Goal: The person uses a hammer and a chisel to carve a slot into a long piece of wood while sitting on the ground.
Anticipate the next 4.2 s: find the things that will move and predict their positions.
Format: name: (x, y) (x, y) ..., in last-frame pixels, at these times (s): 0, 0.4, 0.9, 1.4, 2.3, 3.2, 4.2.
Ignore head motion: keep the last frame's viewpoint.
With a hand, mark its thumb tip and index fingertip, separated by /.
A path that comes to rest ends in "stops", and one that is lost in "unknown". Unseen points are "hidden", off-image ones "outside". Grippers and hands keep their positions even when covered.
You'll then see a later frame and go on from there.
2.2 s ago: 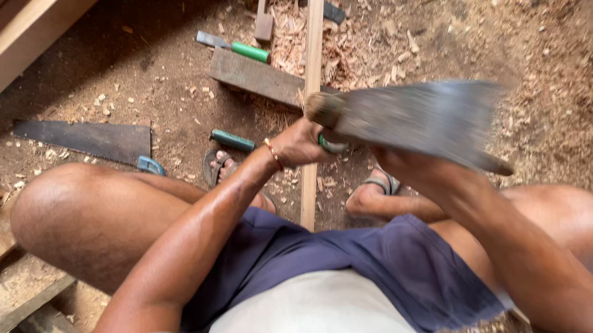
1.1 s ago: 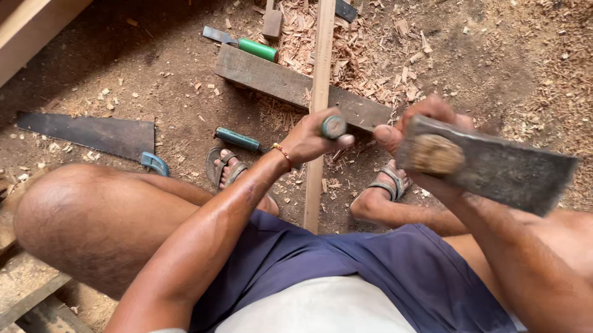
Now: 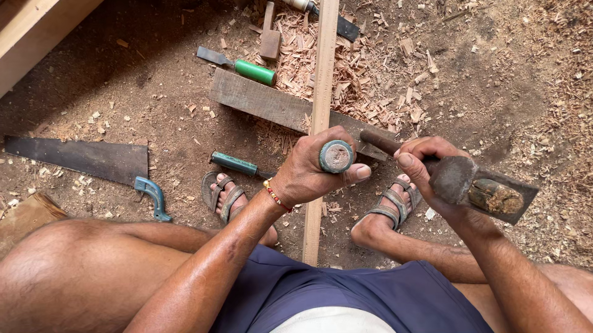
adze-style hammer with wooden handle: (456, 180) (459, 174) (479, 160) (480, 158) (447, 189) (417, 200) (479, 164)
narrow chisel with green handle: (335, 156) (348, 166) (351, 179) (357, 181) (361, 177) (344, 192) (313, 153)
left hand: (368, 176)/(349, 160) (375, 192)/(359, 164) (373, 210)/(364, 182) (375, 211)/(369, 181) (372, 200)/(373, 175) (368, 205)/(378, 184) (354, 155)/(338, 153)
right hand: (401, 159)/(409, 160) (403, 154)/(412, 154) (420, 139)/(428, 142) (421, 138)/(429, 141) (425, 171)/(436, 171) (402, 208)/(409, 198) (429, 147)/(446, 143)

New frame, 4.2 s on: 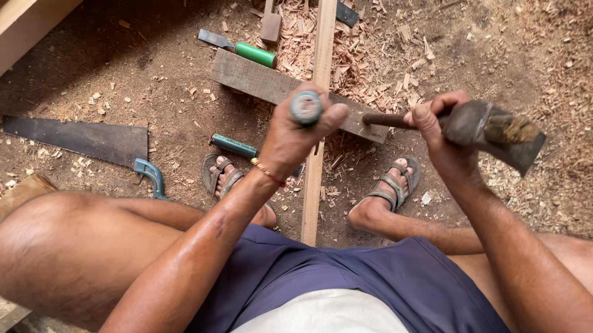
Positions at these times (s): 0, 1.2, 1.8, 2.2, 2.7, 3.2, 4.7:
adze-style hammer with wooden handle: (468, 124) (479, 98) (475, 98) (460, 90) (310, 108) (379, 137) (437, 107)
narrow chisel with green handle: (306, 109) (270, 134) (274, 135) (288, 137) hidden hidden (317, 96)
left hand: (345, 109)/(330, 109) (295, 147)/(283, 134) (297, 146)/(287, 134) (309, 150)/(303, 140) (319, 131)/(315, 120) (331, 140)/(324, 119) (325, 129)/(329, 90)
right hand: (420, 110)/(435, 106) (424, 91)/(438, 89) (423, 93)/(437, 92) (367, 125)/(383, 103) (336, 128)/(349, 121) (357, 146)/(359, 127) (387, 100)/(400, 101)

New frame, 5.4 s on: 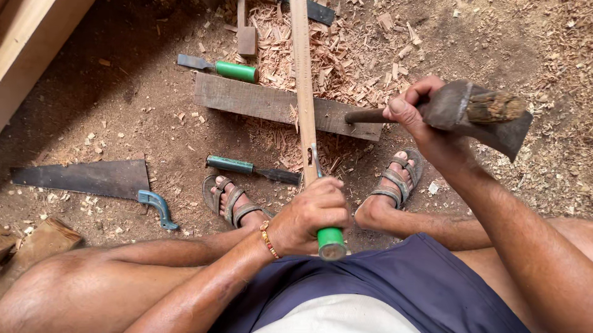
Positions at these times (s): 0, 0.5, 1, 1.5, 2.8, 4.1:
adze-style hammer with wooden handle: (454, 107) (459, 105) (458, 104) (438, 128) (499, 207) (542, 215)
narrow chisel with green handle: (327, 227) (319, 222) (320, 220) (329, 211) (337, 169) (337, 158)
left hand: (343, 247)/(344, 228) (334, 241)/(333, 223) (333, 237)/(332, 219) (339, 224)/(343, 212) (335, 195)/(350, 177) (334, 180)/(344, 173)
right hand: (393, 104)/(409, 101) (397, 102)/(411, 102) (397, 102)/(412, 102) (386, 126)/(400, 120) (384, 198)/(386, 183) (410, 167)/(410, 149)

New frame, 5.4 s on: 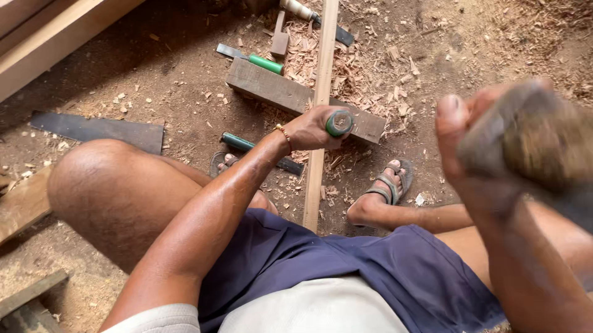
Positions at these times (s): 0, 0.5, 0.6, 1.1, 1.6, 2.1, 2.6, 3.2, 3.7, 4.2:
adze-style hammer with wooden handle: (519, 139) (456, 156) (365, 128) (423, 135) (423, 113) (430, 113) (428, 116) (421, 129) stops
narrow chisel with green handle: (338, 125) (334, 126) (320, 140) (306, 98) (319, 195) (317, 183) (317, 180) (319, 187) stops
left hand: (337, 146)/(345, 136) (335, 147)/(337, 139) (331, 153)/(341, 134) (324, 122)/(324, 109) (328, 205)/(330, 190) (322, 197)/(326, 179) (321, 192)/(326, 176) (328, 199)/(328, 183) stops
right hand: (425, 115)/(431, 121) (383, 134)/(386, 128) (374, 148)/(377, 141) (379, 125)/(397, 122) (380, 108)/(396, 106) (382, 107)/(399, 107) (381, 109)/(398, 109) (374, 120)/(391, 120) stops

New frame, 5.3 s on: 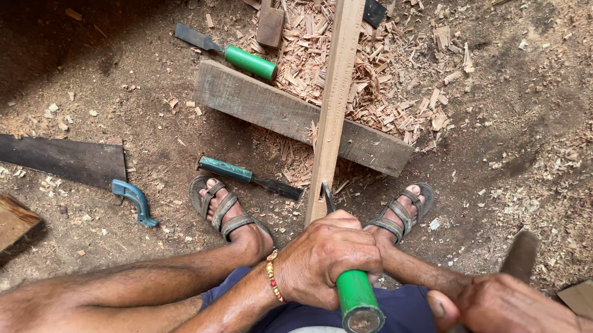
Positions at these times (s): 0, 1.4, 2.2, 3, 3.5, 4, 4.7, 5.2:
adze-style hammer with wooden handle: (519, 259) outside (476, 297) (436, 262) (474, 287) (446, 280) (468, 267) (417, 236)
narrow chisel with green handle: (352, 280) (358, 252) (355, 210) (351, 207) (353, 201) (354, 196) (356, 190) (361, 177)
left hand: (359, 299)/(363, 279) (362, 281)/(376, 254) (358, 228)/(371, 218) (364, 223)/(374, 207) (354, 211)/(363, 203) (360, 222)/(367, 214) (361, 204)/(374, 190) (365, 209)/(381, 198)
right hand: (444, 298)/(453, 288) (406, 291)/(414, 284) (442, 274)/(451, 274) (426, 264)/(433, 263) (427, 257)/(434, 257) (417, 251)/(423, 251) (425, 244)/(430, 246) (423, 246)/(424, 245)

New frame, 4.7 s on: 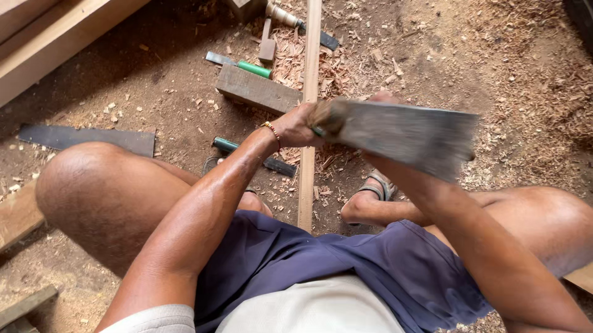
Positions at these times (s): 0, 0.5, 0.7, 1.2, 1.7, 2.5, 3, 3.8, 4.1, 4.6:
adze-style hammer with wooden handle: (394, 132) (355, 122) (388, 115) (397, 105) (407, 118) (404, 124) (402, 120) (415, 115) (418, 113) (417, 105)
narrow chisel with green handle: (318, 130) (321, 124) (323, 122) (315, 128) (301, 87) (278, 81) (300, 98) (343, 128) (336, 117) (241, 87)
left hand: (324, 140)/(331, 129) (327, 142)/(337, 132) (325, 138)/(330, 128) (324, 147)/(328, 137) (323, 109)/(320, 93) (293, 98)/(296, 76) (307, 116)/(317, 94) (334, 148)/(358, 119) (337, 140)/(351, 116) (271, 99)/(255, 86)
right hand: (361, 125)/(365, 124) (362, 130)/(362, 127) (360, 122)/(365, 125) (353, 116)/(363, 109) (371, 113)/(380, 111) (366, 114)/(373, 114) (364, 110)/(371, 112) (374, 107)/(381, 111) (376, 105)/(382, 107) (376, 102)/(382, 105)

